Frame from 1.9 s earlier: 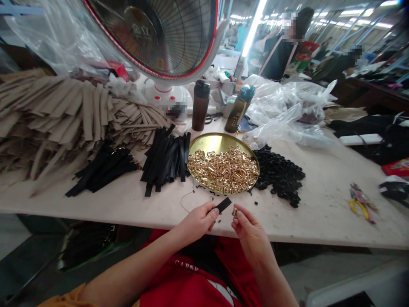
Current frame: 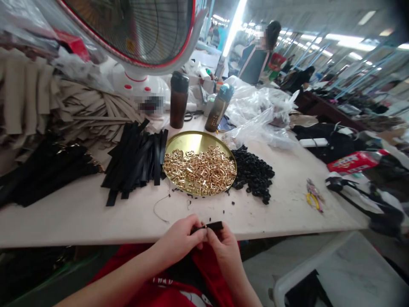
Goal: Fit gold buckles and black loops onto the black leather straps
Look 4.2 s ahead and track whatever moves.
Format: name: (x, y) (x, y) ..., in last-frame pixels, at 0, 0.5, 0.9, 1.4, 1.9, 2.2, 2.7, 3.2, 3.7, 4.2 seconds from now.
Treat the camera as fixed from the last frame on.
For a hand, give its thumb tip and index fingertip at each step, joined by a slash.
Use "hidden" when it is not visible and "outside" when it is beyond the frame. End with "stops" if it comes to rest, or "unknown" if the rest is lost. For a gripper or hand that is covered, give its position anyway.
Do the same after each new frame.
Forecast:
black leather strap: (211, 226) (207, 217) (209, 215) (199, 247) (200, 291) outside (180, 288) (181, 289) outside outside
gold buckle: (204, 225) hidden hidden hidden (188, 283) (187, 296) (199, 281) (199, 284) hidden hidden
black loop: hidden (250, 188) (231, 203) (207, 245) (200, 291) outside (186, 286) (184, 288) outside outside
left hand: (206, 231)/(201, 236) (208, 219)/(207, 225) (209, 219)/(207, 224) (201, 254)/(202, 256) (191, 301)/(189, 282) outside/(185, 297) (180, 301)/(183, 290) (178, 298)/(179, 289) outside outside
right hand: (207, 229)/(205, 229) (248, 189)/(248, 190) (233, 204)/(232, 205) (210, 252)/(214, 242) (216, 285)/(205, 289) (191, 301)/(188, 296) (192, 279)/(197, 275) (187, 282)/(190, 282) outside outside

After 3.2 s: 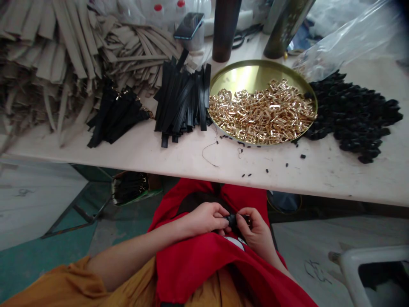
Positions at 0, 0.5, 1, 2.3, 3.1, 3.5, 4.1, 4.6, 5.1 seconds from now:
black leather strap: (230, 220) (230, 237) (230, 242) (232, 231) (229, 231) (230, 231) (229, 232) (254, 190) (237, 162)
gold buckle: (249, 221) hidden hidden hidden hidden hidden hidden hidden (266, 162)
black loop: (233, 220) (232, 237) (231, 242) (233, 231) (231, 232) (232, 233) (233, 233) (266, 191) (260, 163)
left hand: (228, 225)/(228, 220) (228, 241)/(231, 236) (227, 244)/(231, 242) (230, 235)/(225, 242) (229, 239)/(221, 242) (229, 236)/(221, 237) (228, 235)/(220, 236) (249, 191)/(240, 186) (203, 124)/(197, 113)
right hand: (236, 216)/(237, 217) (236, 237)/(236, 237) (235, 242)/(235, 245) (237, 227)/(239, 228) (235, 233)/(233, 230) (235, 231)/(234, 233) (238, 234)/(234, 231) (270, 190)/(262, 185) (272, 158)/(271, 156)

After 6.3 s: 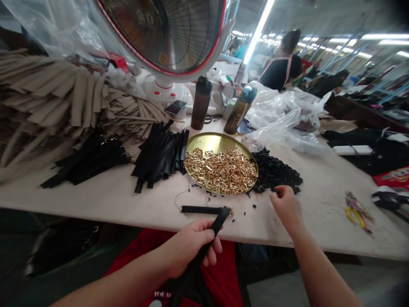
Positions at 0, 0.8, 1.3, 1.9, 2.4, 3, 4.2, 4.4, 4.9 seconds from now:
black leather strap: (206, 243) (213, 233) (209, 246) (206, 247) (211, 242) (212, 234) (209, 249) (213, 248) (213, 253)
black loop: (275, 191) (230, 223) (223, 237) (222, 244) (222, 238) (223, 231) (217, 244) (221, 245) (220, 250)
left hand: (217, 235)/(221, 234) (211, 239)/(215, 248) (205, 254)/(207, 265) (200, 250)/(200, 259) (205, 239)/(202, 254) (209, 239)/(208, 252) (204, 250)/(205, 260) (207, 250)/(208, 261) (208, 255)/(205, 268)
right hand: (271, 194)/(273, 190) (233, 225)/(233, 219) (228, 240)/(227, 230) (223, 247)/(222, 239) (225, 235)/(220, 229) (229, 231)/(230, 232) (221, 246)/(222, 241) (224, 246)/(224, 239) (224, 250)/(223, 245)

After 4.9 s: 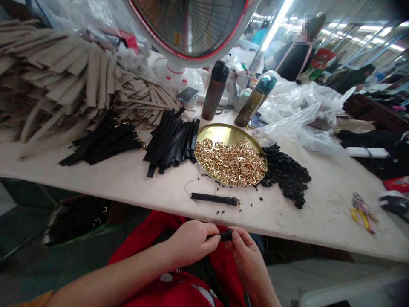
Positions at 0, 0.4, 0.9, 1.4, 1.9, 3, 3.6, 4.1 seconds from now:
black leather strap: (222, 236) (225, 232) (224, 234) (224, 223) (220, 202) (214, 210) (215, 204) (222, 220)
black loop: (229, 235) (230, 230) (228, 233) (227, 222) hidden hidden hidden hidden
gold buckle: hidden hidden hidden hidden (242, 181) (217, 221) (225, 209) (222, 217)
left hand: (219, 237)/(215, 248) (220, 233)/(217, 243) (221, 235)/(218, 245) (220, 226)/(226, 219) (217, 204)/(218, 210) (215, 223)/(214, 224) (215, 209)/(215, 215) (217, 227)/(218, 233)
right hand: (233, 234)/(231, 230) (235, 232)/(234, 228) (231, 236)/(229, 232) (235, 219)/(230, 215) (242, 179)/(245, 180) (224, 214)/(219, 224) (229, 210)/(228, 210) (224, 224)/(222, 218)

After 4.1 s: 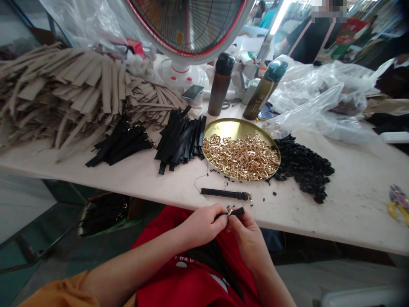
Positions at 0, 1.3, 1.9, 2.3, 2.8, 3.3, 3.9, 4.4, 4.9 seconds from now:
black leather strap: (230, 213) (233, 229) (237, 207) (237, 207) (234, 219) (227, 215) (231, 206) (232, 208) (228, 215)
gold buckle: (230, 211) (225, 228) (231, 205) hidden hidden hidden hidden hidden hidden
black loop: hidden hidden (285, 181) (283, 183) (246, 216) (279, 198) (282, 206) stops
left hand: (225, 220)/(227, 225) (227, 235)/(223, 241) (239, 209)/(239, 214) (239, 208)/(238, 213) (230, 222)/(231, 228) (230, 217)/(227, 223) (233, 208)/(230, 214) (234, 211)/(230, 218) (231, 217)/(227, 224)
right hand: (232, 217)/(231, 212) (228, 231)/(228, 230) (282, 185)/(278, 183) (283, 182)/(281, 186) (247, 216)/(246, 211) (283, 187)/(284, 186) (291, 190)/(289, 189) (282, 175)/(280, 176) (294, 182)/(290, 178)

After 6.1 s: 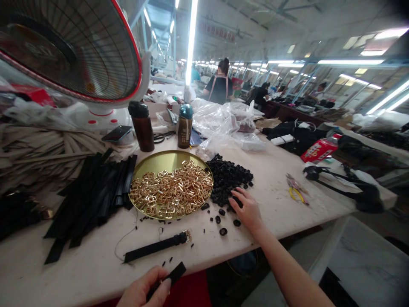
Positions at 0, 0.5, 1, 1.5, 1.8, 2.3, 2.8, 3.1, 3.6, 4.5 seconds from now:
black leather strap: hidden hidden hidden (149, 287) outside outside outside outside outside outside
gold buckle: hidden hidden hidden hidden (136, 305) outside outside outside outside outside
black loop: hidden hidden (231, 201) (164, 275) (158, 298) outside outside outside outside hidden
right hand: (232, 198)/(232, 190) (229, 181)/(228, 180) (233, 202)/(230, 199) (166, 278)/(169, 271) (161, 296)/(164, 289) outside/(157, 296) unknown

